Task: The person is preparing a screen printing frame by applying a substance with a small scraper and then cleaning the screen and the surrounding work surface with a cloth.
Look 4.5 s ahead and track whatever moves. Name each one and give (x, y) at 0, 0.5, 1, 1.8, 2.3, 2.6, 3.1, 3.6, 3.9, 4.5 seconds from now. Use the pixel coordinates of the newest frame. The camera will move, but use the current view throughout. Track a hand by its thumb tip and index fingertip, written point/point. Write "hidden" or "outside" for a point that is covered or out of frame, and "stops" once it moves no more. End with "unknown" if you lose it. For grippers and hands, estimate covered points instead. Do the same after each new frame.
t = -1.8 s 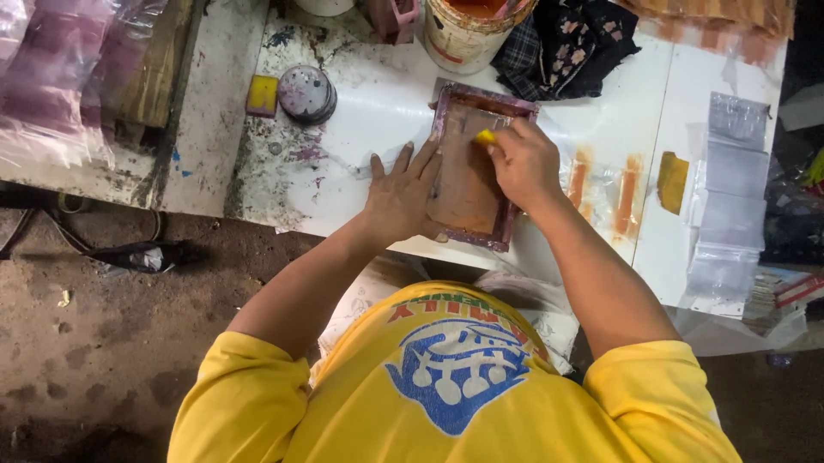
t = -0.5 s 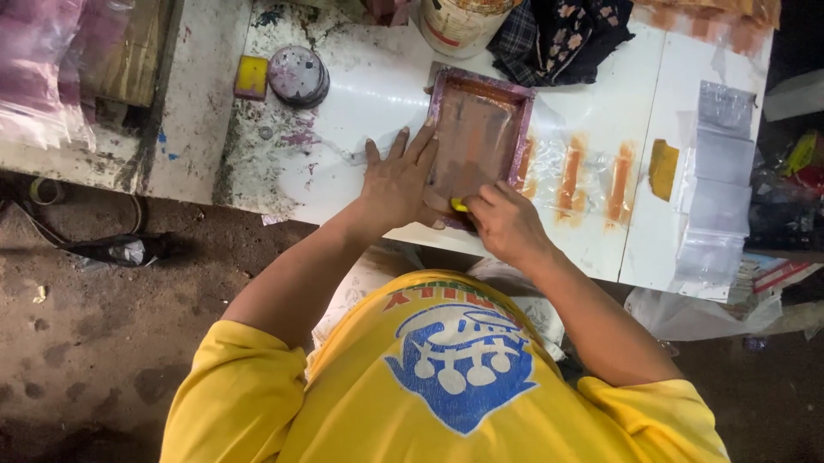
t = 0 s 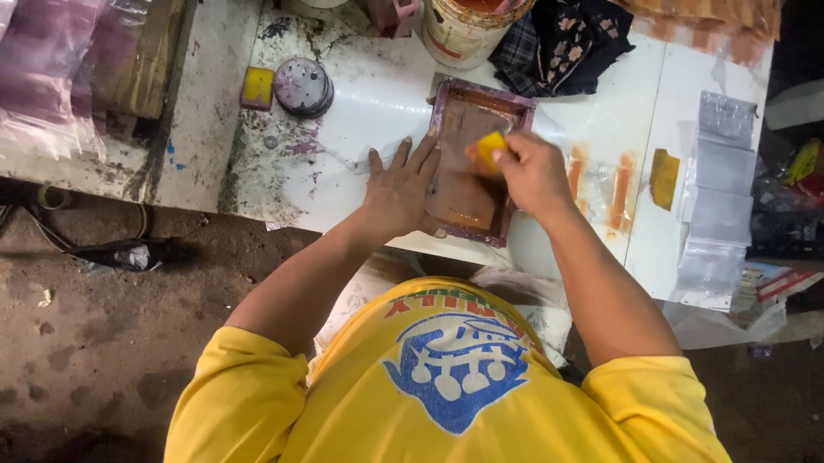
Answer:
yellow squeegee: (489, 147) (479, 136) (480, 124) (473, 216) (483, 125) (486, 119) (458, 179) (477, 218) (496, 121) (487, 113)
right hand: (493, 155)/(497, 153) (483, 144)/(488, 141) (483, 131)/(489, 132) (479, 219)/(492, 218) (490, 134)/(491, 132) (490, 127)/(493, 121) (465, 182)/(466, 182) (481, 210)/(478, 207) (499, 133)/(503, 129) (491, 123)/(495, 115)

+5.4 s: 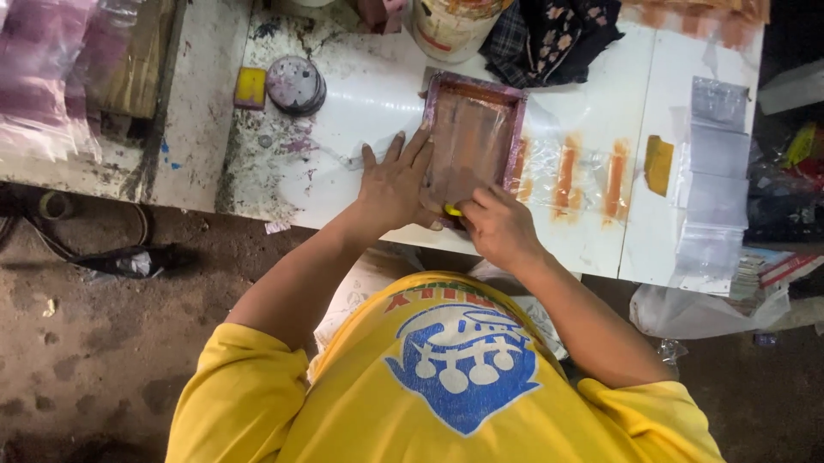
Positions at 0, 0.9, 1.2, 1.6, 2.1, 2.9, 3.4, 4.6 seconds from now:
purple screen printing frame: (470, 150) (470, 150) (470, 154) (474, 152) (469, 156) (466, 160) (464, 161) (327, 118)
left hand: (440, 227)/(430, 147) (390, 170)/(380, 140) (414, 169)/(396, 164) (424, 160)/(404, 164) (425, 160)/(403, 165) (419, 164)/(408, 165) (417, 156)/(405, 169) (283, 113)/(265, 118)
right hand: (461, 217)/(468, 219) (627, 235)/(641, 220) (609, 224)/(624, 210) (603, 218)/(625, 199) (596, 221)/(611, 204) (599, 221)/(618, 204) (604, 220)/(621, 202) (619, 220)/(637, 198)

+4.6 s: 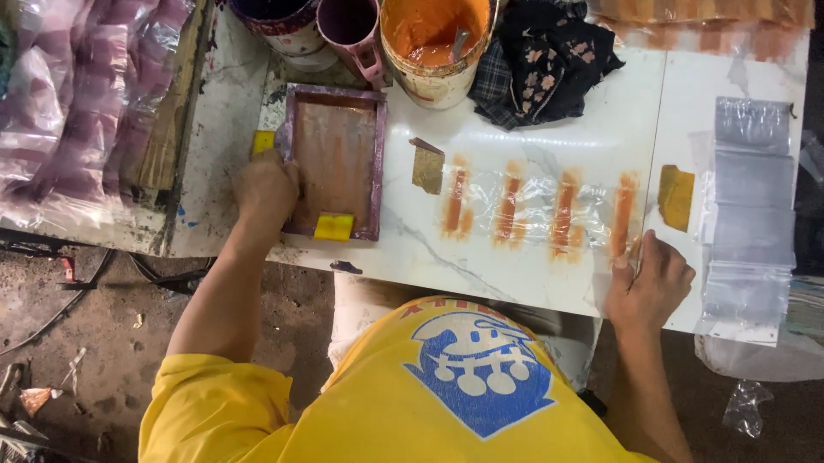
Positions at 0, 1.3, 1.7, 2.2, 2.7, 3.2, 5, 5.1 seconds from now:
clear plastic strip with orange stripes: (538, 210) (536, 210) (534, 211) (533, 210) (539, 214) (621, 175) outside outside
left hand: (292, 163)/(278, 168) (434, 177)/(431, 163) (444, 173)/(441, 167) (436, 174)/(436, 173) (438, 180)/(436, 181) (512, 135)/(507, 134) outside outside
right hand: (624, 258)/(648, 233) (639, 212)/(645, 198) (635, 212)/(638, 210) (644, 213)/(646, 217) (657, 217)/(658, 220) (768, 193)/(769, 198) outside outside

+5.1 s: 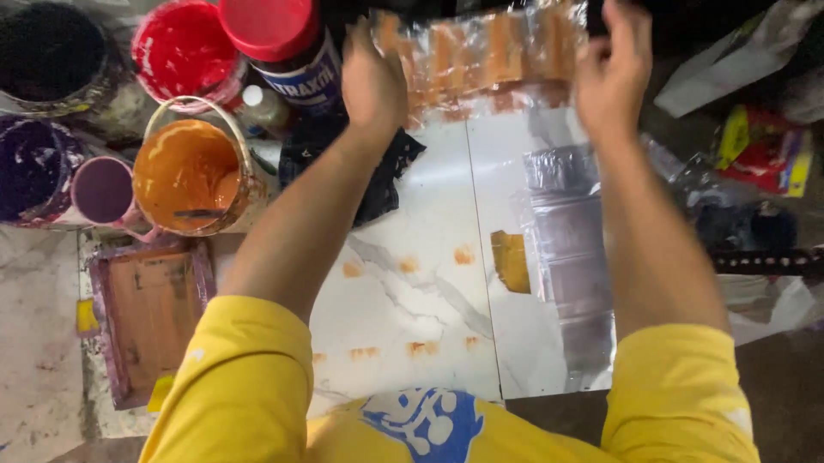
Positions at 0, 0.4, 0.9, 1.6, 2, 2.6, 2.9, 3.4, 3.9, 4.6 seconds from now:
clear plastic strip with orange stripes: (479, 54) (464, 94) (464, 94) (464, 94) (464, 94) (464, 94) hidden hidden hidden hidden
black floral cloth: (384, 174) (384, 174) (366, 160) (464, 290) (453, 319) (461, 304) (456, 238) (476, 268) (464, 301) (434, 277)
left hand: (381, 57)/(363, 22) (411, 256)/(396, 229) (310, 386)/(302, 365) (332, 388)/(327, 362) (343, 384)/(337, 358) (305, 390)/(292, 372) (308, 389)/(287, 373) (307, 385)/(287, 365) (308, 382)/(283, 360) (458, 317)/(447, 267)
right hand: (587, 49)/(594, 12) (517, 194)/(514, 193) (352, 197)/(356, 149) (499, 295)/(521, 298) (477, 342)/(489, 318) (421, 337)/(447, 296) (409, 266)/(443, 226) (427, 297)/(456, 253) (421, 335)/(440, 293) (474, 357)/(479, 349)

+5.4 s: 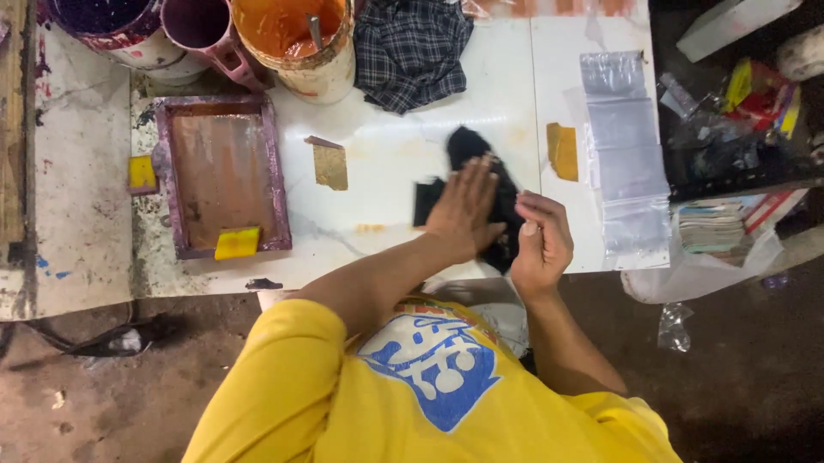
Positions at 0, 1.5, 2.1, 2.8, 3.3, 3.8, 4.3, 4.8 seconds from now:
black floral cloth: (471, 199) (369, 168) (438, 211) (448, 227) (420, 227) (391, 193) (375, 162) (390, 226)
left hand: (501, 229)/(489, 175) (340, 248)/(311, 196) (466, 246)/(447, 183) (391, 237)/(391, 234) (419, 244)/(410, 200) (396, 216)/(370, 168) (386, 213)/(353, 170) (392, 281)/(362, 232)
right hand: (527, 216)/(519, 200) (368, 193)/(371, 143) (450, 241)/(449, 196) (505, 207)/(501, 214) (417, 240)/(416, 199) (382, 228)/(381, 178) (350, 193)/(343, 143) (374, 263)/(360, 215)

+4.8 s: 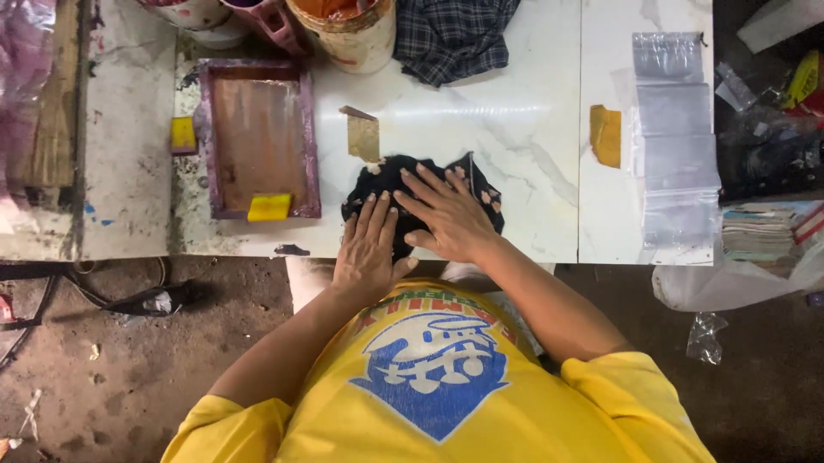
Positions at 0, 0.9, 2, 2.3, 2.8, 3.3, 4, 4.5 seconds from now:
black floral cloth: (422, 206) (534, 165) (532, 111) (469, 127) (411, 161) (476, 212) (414, 182) (505, 214)
left hand: (420, 261)/(394, 210) (507, 191)/(513, 148) (516, 145)/(516, 98) (454, 157)/(446, 113) (418, 209)/(395, 166) (467, 264)/(462, 205) (421, 232)/(393, 180) (487, 256)/(487, 196)
right hand: (404, 241)/(393, 193) (512, 175)/(526, 144) (528, 114)/(529, 100) (462, 129)/(453, 102) (411, 170)/(391, 150) (479, 224)/(467, 199) (412, 192)/(394, 164) (496, 232)/(499, 195)

